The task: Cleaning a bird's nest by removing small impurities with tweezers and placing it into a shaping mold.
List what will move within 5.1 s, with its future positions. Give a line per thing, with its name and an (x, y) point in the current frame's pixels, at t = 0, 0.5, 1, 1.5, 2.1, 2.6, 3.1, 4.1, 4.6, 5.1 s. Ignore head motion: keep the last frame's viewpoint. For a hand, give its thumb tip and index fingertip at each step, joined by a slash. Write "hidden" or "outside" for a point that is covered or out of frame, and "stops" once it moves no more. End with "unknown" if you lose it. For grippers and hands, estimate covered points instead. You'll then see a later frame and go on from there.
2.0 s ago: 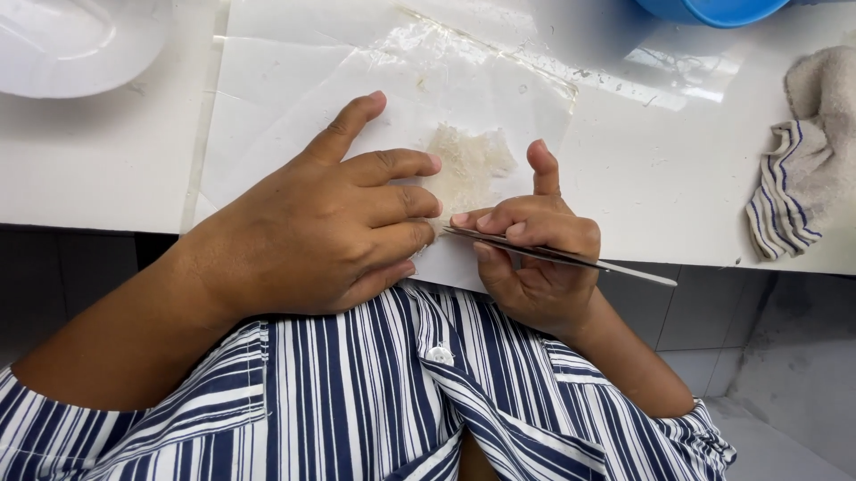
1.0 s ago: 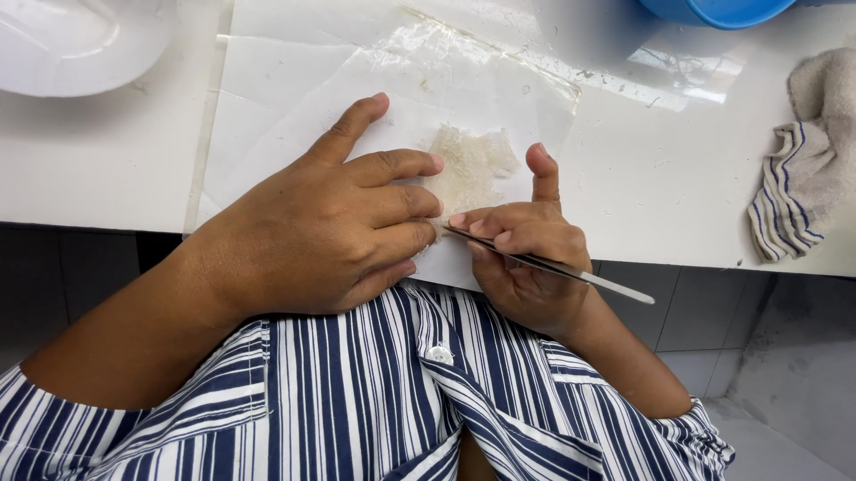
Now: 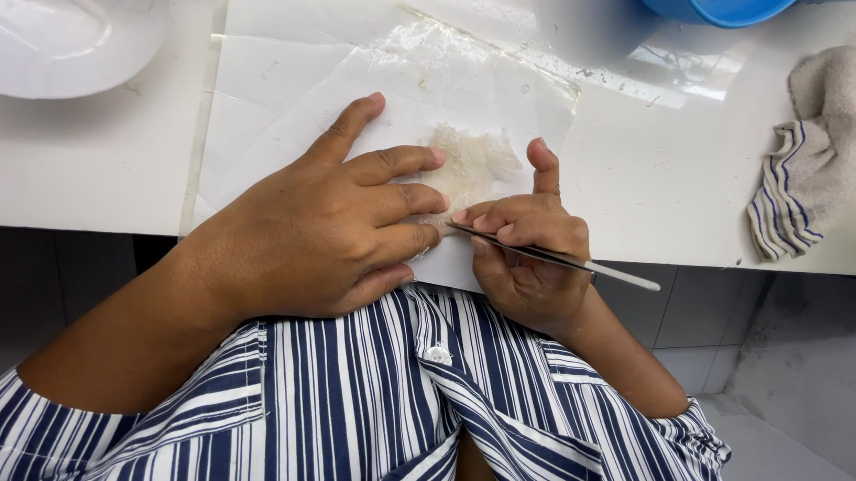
pale fibrous bird's nest: (464, 176) (465, 177) (465, 178) (465, 179) (463, 178) (464, 179) (463, 184) (451, 184) stops
left hand: (417, 272)/(433, 237) (417, 272)/(433, 238) (417, 272)/(433, 239) (418, 271)/(427, 238) (419, 266)/(431, 236) (419, 267)/(434, 235) (414, 268)/(442, 224) (414, 237)/(390, 242) (407, 231)/(387, 240) (409, 229)/(383, 242)
right hand: (482, 234)/(506, 240) (481, 239)/(507, 247) (483, 237)/(510, 248) (479, 234)/(507, 239) (474, 231)/(495, 238) (489, 235)/(517, 240) outside (468, 236)/(502, 243) stops

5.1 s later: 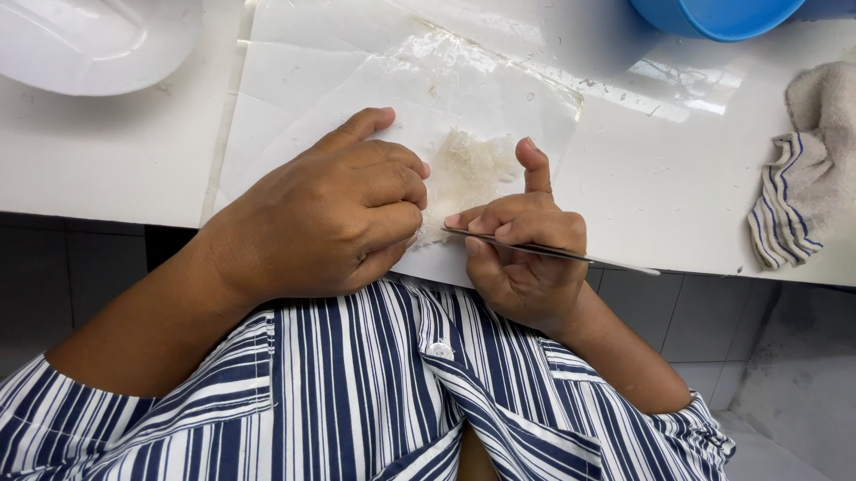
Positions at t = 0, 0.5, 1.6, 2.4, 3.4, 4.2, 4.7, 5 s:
metal tweezers: (550, 250) hidden (560, 223) hidden (606, 206) (599, 203) (603, 205) (849, 149)
pale fibrous bird's nest: (460, 182) (464, 184) (462, 180) (474, 191) (486, 190) stops
left hand: (422, 223)/(396, 235) (419, 204)/(430, 193) (430, 233)/(437, 208) (447, 197)/(462, 161) (473, 240)/(496, 182) (470, 240)/(494, 183) (469, 240)/(493, 185) (471, 227)/(507, 174)
right hand: (478, 234)/(507, 240) outside/(789, 66) (486, 200)/(516, 206) unknown

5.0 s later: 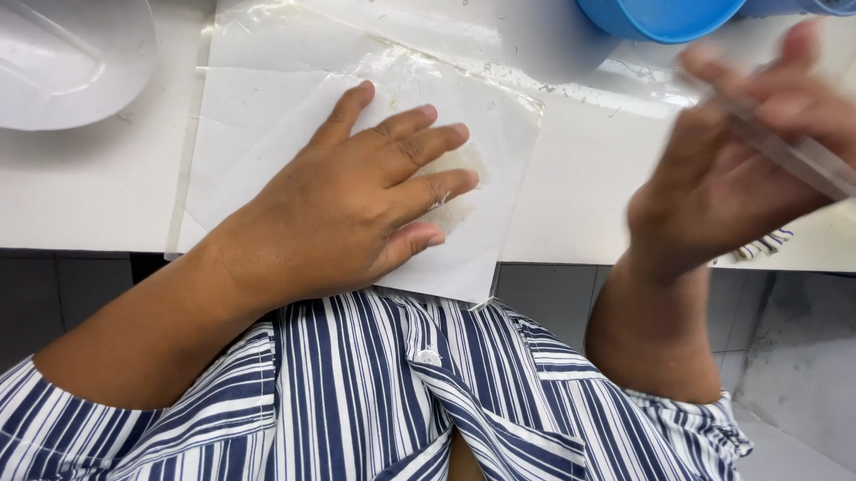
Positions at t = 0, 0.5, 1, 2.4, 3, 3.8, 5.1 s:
metal tweezers: (776, 140) (589, 210) (567, 215) (810, 113) (539, 210) (561, 190) (540, 204)
pale fibrous bird's nest: (449, 198) (435, 211) (431, 209) (438, 206) (426, 215) (429, 221) (425, 206)
left hand: (437, 232)/(467, 180) (402, 131)/(412, 167) (426, 140)/(421, 173) (428, 169)/(449, 153) (459, 149)/(437, 154) (466, 200)/(442, 150) (453, 143)/(445, 159)
right hand: (694, 105)/(746, 118) (513, 183)/(556, 188) (490, 190)/(515, 202) (751, 70)/(792, 95) (484, 199)/(510, 200) (504, 181)/(535, 177) (486, 186)/(503, 191)

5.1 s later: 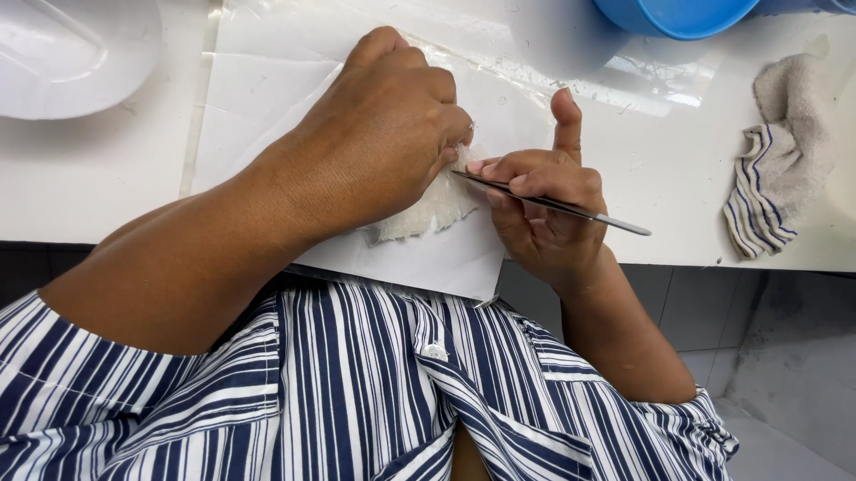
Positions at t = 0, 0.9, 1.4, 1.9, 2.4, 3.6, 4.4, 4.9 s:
metal tweezers: (551, 203) (545, 202) (550, 205) (554, 208) (545, 201) (546, 197) outside (562, 212)
left hand: (462, 141)/(453, 157) (461, 139)/(450, 159) (465, 136)/(455, 154) (458, 133)/(451, 157) (462, 134)/(451, 157) (453, 134)/(448, 160) (468, 144)/(443, 136) (438, 124)/(450, 151)
right hand: (496, 184)/(515, 190) (494, 184)/(515, 191) (498, 185)/(522, 191) (498, 183)/(522, 194) (494, 182)/(514, 188) (492, 180)/(513, 184) outside (492, 179)/(516, 188)

